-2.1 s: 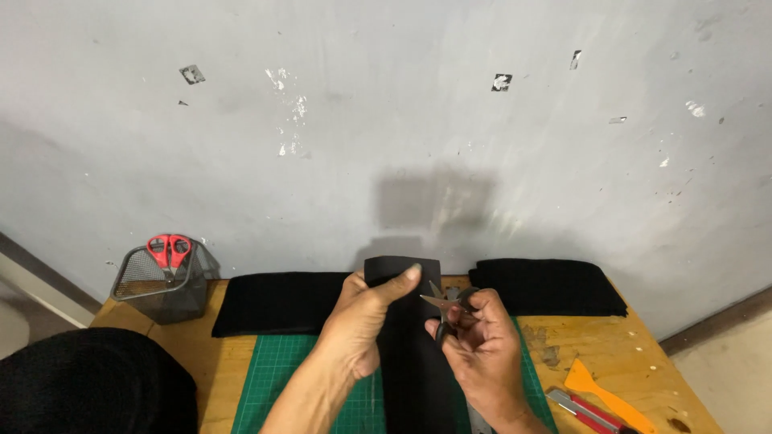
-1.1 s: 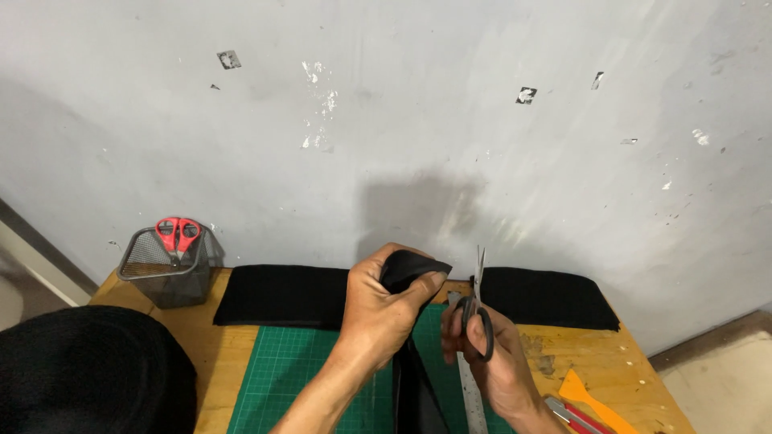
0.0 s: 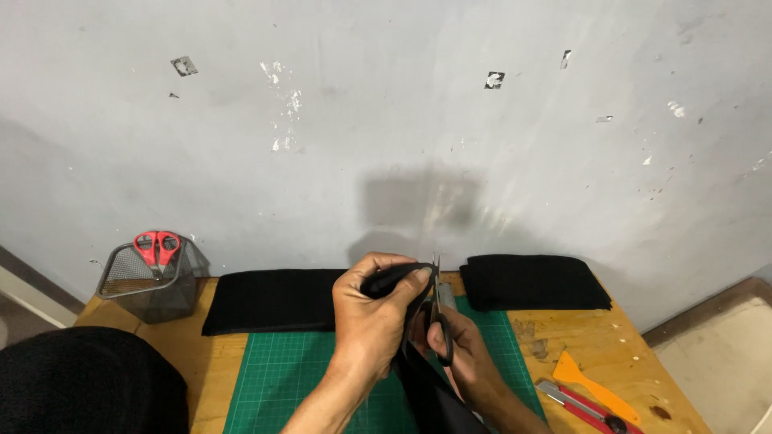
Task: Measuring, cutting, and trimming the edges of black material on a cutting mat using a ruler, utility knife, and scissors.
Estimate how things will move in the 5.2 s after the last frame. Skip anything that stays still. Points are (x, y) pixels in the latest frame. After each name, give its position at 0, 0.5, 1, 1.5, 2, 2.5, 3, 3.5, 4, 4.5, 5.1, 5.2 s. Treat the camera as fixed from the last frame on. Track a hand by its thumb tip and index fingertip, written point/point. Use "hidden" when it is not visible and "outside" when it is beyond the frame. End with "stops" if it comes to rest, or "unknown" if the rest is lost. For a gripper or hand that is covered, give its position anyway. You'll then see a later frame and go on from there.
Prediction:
black-handled scissors: (437, 309) (433, 305) (426, 306) (423, 309) stops
black fabric strip: (417, 368) (425, 365) (424, 369) (423, 374) (417, 373) (409, 372) (412, 371) (415, 370) (417, 370) (414, 370) (399, 370) (396, 370)
left hand: (426, 271)/(417, 268) (425, 270)/(414, 270) (420, 275)/(407, 275) (416, 276)/(409, 274) (416, 280)/(409, 275) (417, 279)/(404, 277) (418, 279)/(400, 281) (412, 278)/(402, 280) (410, 279)/(399, 284) stops
right hand: (428, 322)/(427, 344) (426, 318)/(429, 340) (421, 316)/(422, 341) (406, 310)/(410, 344) (413, 310)/(410, 338) (425, 316)/(414, 340) (421, 320)/(417, 343) (410, 315)/(403, 343) (410, 317)/(407, 343) (411, 316)/(407, 345) (414, 318)/(411, 349) (413, 318)/(411, 350)

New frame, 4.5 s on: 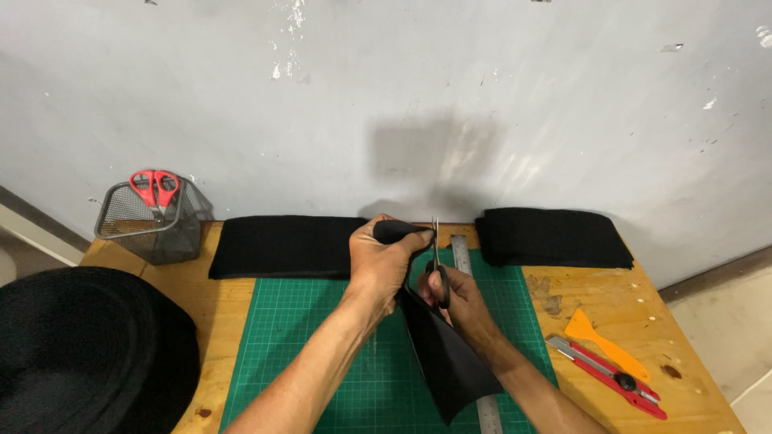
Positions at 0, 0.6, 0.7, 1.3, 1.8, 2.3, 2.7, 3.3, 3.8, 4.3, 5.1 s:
black-handled scissors: (438, 263) (436, 261) (435, 262) (432, 269) (431, 271) (433, 275) (435, 278) (439, 276) (482, 234) (538, 214) (491, 230)
black fabric strip: (427, 324) (411, 324) (408, 323) (384, 321) (371, 319) (362, 318) (358, 319) (358, 320) (397, 310) (438, 306) (433, 313)
left hand: (427, 232)/(415, 235) (430, 234)/(420, 244) (431, 229)/(419, 239) (423, 238)/(410, 239) (418, 244)/(403, 240) (414, 251)/(398, 244) (415, 255)/(398, 250) (416, 258)/(400, 249) (444, 249)/(442, 240) (455, 226)/(449, 233) (464, 237)/(450, 235)
right hand: (425, 269)/(419, 297) (429, 271)/(423, 302) (428, 272)/(424, 303) (424, 274)/(424, 305) (421, 279)/(431, 309) (426, 289)/(446, 311) (428, 294)/(450, 313) (432, 289)/(448, 309) (456, 251)/(466, 226) (503, 220)/(517, 216) (472, 238)/(469, 243)

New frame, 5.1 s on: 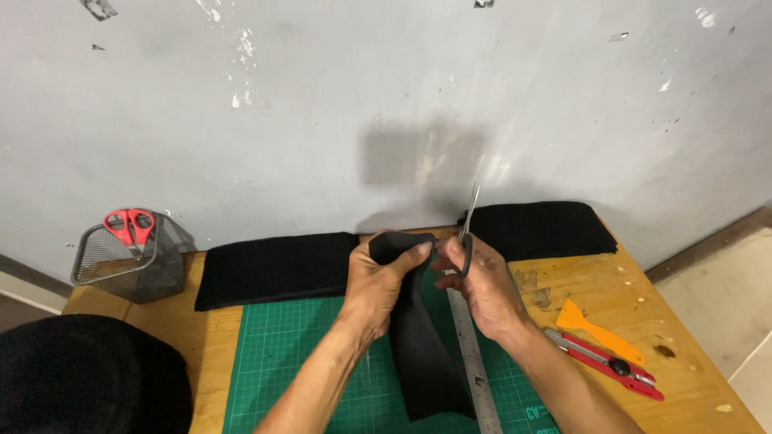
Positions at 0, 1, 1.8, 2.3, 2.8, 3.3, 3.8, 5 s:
black-handled scissors: (466, 231) (423, 265) (424, 266) (422, 265) (423, 265) (421, 266) (419, 265) (475, 227)
left hand: (437, 242)/(423, 242) (409, 235)/(394, 244) (411, 234)/(393, 244) (410, 235)/(391, 244) (411, 235)/(392, 244) (409, 234)/(389, 245) (408, 235)/(389, 244) (441, 252)/(433, 251)
right hand: (448, 242)/(446, 247) (410, 273)/(422, 299) (411, 272)/(417, 301) (408, 274)/(417, 301) (411, 275)/(422, 303) (411, 275)/(418, 304) (405, 275)/(415, 304) (444, 241)/(453, 227)

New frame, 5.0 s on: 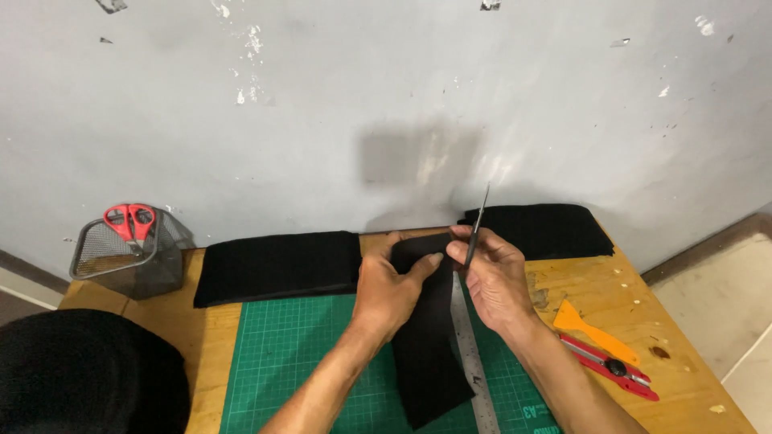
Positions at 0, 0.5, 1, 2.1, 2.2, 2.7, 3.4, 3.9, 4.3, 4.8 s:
black-handled scissors: (476, 228) (494, 220) (491, 221) (447, 245) (449, 244) (456, 238) (425, 273) stops
black fabric strip: (426, 325) (429, 341) (417, 334) (387, 263) (388, 257) (385, 253) (344, 244) stops
left hand: (443, 253)/(435, 251) (464, 275)/(449, 274) (449, 263)/(438, 259) (423, 248)/(417, 235) (425, 250)/(411, 238) (436, 252)/(427, 243) (399, 231)/(367, 228) (407, 235)/(391, 242) (410, 237)/(400, 254) (408, 237)/(396, 252)
right hand: (445, 242)/(454, 228) (464, 241)/(470, 223) (460, 246)/(466, 227) (431, 261)/(437, 259) (431, 262)/(437, 258) (437, 259)/(446, 260) (414, 280)/(418, 300) (412, 283)/(417, 305) (417, 282)/(411, 301) (417, 284)/(418, 304)

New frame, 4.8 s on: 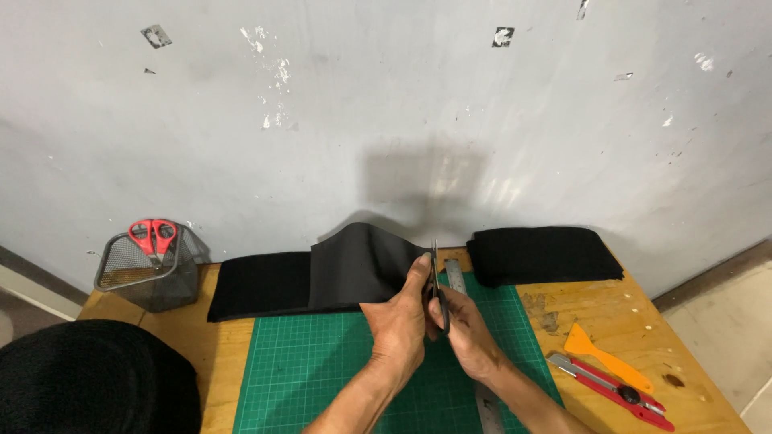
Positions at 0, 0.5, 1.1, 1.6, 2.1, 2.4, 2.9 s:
black fabric strip: (362, 262) (366, 261) (370, 258) (373, 252) (369, 242) (368, 248) (364, 259)
left hand: (423, 255)/(411, 270) (426, 255)/(414, 273) (427, 254)/(414, 289) (427, 256)/(420, 267) (424, 252)/(410, 257) (425, 253)/(410, 260) (421, 253)/(396, 255)

